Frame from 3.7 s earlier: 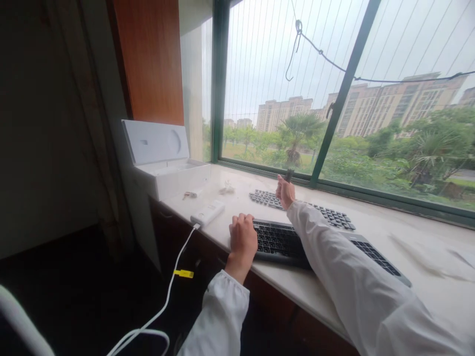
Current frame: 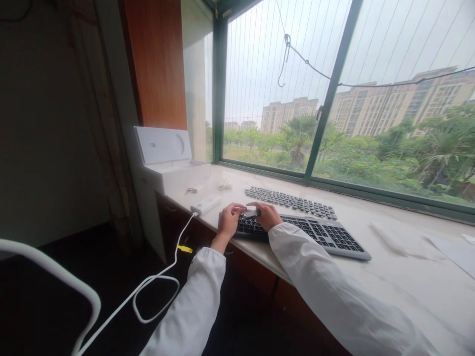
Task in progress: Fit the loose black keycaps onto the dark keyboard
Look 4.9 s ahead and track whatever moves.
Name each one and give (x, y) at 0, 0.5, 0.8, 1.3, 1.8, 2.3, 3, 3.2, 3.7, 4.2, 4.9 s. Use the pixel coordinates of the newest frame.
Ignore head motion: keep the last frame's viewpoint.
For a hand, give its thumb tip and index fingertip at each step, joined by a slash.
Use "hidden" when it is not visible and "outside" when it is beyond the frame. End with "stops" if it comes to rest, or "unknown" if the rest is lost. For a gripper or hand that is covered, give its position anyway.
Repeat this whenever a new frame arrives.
dark gray prying tool: (250, 214) (250, 212) (251, 214) (252, 214) (251, 216) (251, 215) (250, 214) (251, 215) (270, 185) (261, 183) (256, 184)
right hand: (254, 213)/(246, 206) (257, 214)/(247, 208) (258, 215)/(245, 207) (258, 215)/(247, 209) (254, 212)/(246, 204) (254, 213)/(247, 207) (256, 217)/(248, 210) (257, 218)/(248, 211) (268, 189)/(270, 190) (262, 187)/(265, 188) (258, 188)/(260, 186)

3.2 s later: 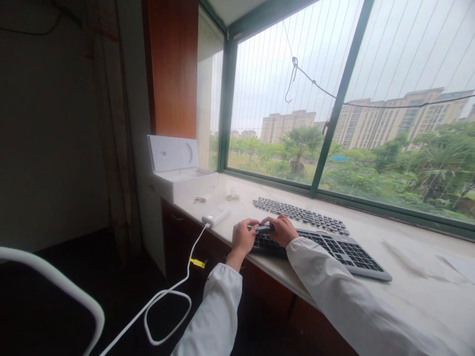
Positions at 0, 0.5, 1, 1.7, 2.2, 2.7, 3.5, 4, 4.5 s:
dark gray prying tool: (264, 228) (282, 197) (271, 195) (264, 195) (265, 196) (264, 197) (281, 182) (275, 200) (268, 202)
left hand: (257, 225)/(259, 222) (254, 222)/(257, 222) (253, 222)/(256, 222) (253, 222)/(257, 222) (252, 221)/(257, 222) (252, 221)/(257, 222) (246, 220)/(250, 219) (253, 226)/(255, 223) (251, 226)/(254, 224)
right hand: (270, 231)/(261, 224) (280, 201)/(282, 202) (271, 198)/(274, 199) (266, 199)/(268, 197) (267, 199)/(269, 198) (266, 200)/(270, 199) (273, 180)/(276, 193) (266, 194)/(268, 206) (259, 199)/(262, 209)

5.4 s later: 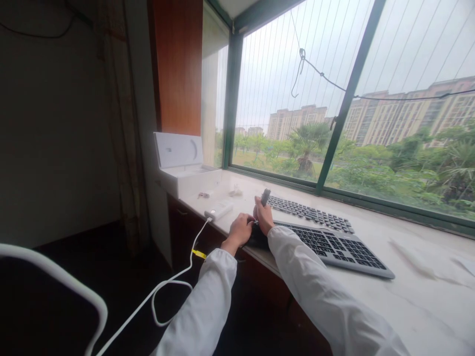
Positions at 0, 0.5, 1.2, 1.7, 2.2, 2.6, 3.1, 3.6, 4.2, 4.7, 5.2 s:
dark gray prying tool: (265, 198) (257, 200) (257, 203) (251, 200) (258, 202) (255, 202) (249, 202) (249, 203) (262, 199) (260, 204) (259, 212)
right hand: (256, 197)/(259, 209) (249, 201)/(255, 212) (249, 202)/(255, 212) (246, 201)/(251, 211) (250, 200)/(254, 211) (249, 200)/(253, 211) (245, 202)/(246, 210) (247, 202)/(248, 210) (257, 196)/(255, 207) (253, 205)/(256, 210) (254, 217)/(257, 217)

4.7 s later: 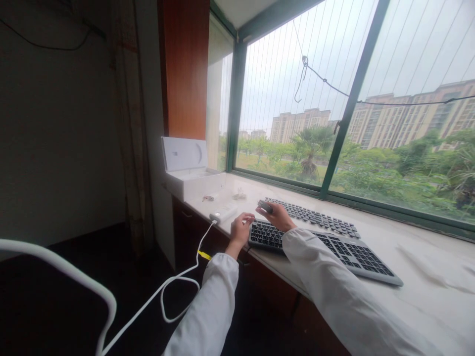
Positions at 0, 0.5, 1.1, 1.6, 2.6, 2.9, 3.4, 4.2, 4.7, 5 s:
dark gray prying tool: (265, 207) (263, 216) (266, 219) (283, 195) (270, 192) (269, 193) (269, 194) (270, 195) (270, 196) (275, 182)
right hand: (258, 208)/(261, 213) (259, 220)/(262, 220) (261, 222)/(261, 219) (281, 201)/(283, 201) (271, 197)/(274, 197) (271, 199)/(274, 198) (271, 199)/(274, 199) (273, 201)/(274, 199) (272, 200)/(275, 200) (270, 184)/(272, 191)

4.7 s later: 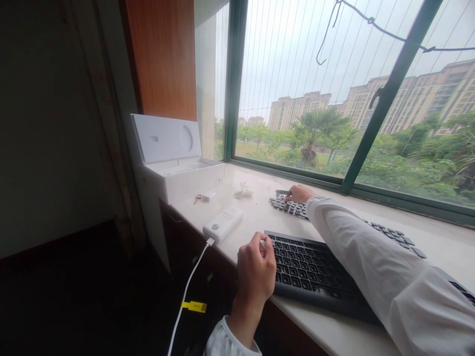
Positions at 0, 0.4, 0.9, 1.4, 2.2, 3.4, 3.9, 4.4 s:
dark gray prying tool: (283, 193) (294, 177) (319, 200) (301, 207) (293, 207) hidden hidden (296, 209)
left hand: (269, 239)/(272, 247) (265, 237)/(270, 244) (272, 242)/(272, 235) (270, 243)/(275, 240) (268, 244)/(270, 242) (270, 247)/(270, 242) stops
right hand: (286, 199)/(289, 198) (286, 179)/(288, 189) (299, 193)/(308, 211) (285, 202)/(289, 219) (280, 204)/(284, 219) unknown

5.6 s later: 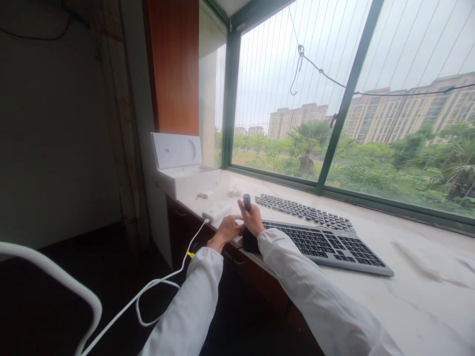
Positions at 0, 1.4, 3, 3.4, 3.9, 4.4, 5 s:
dark gray prying tool: (247, 203) (246, 205) (236, 210) (252, 196) (248, 205) (250, 206) (248, 210)
right hand: (240, 201)/(247, 213) (239, 203)/(245, 214) (233, 207)/(236, 215) (247, 195)/(248, 207) (244, 214)/(243, 210) stops

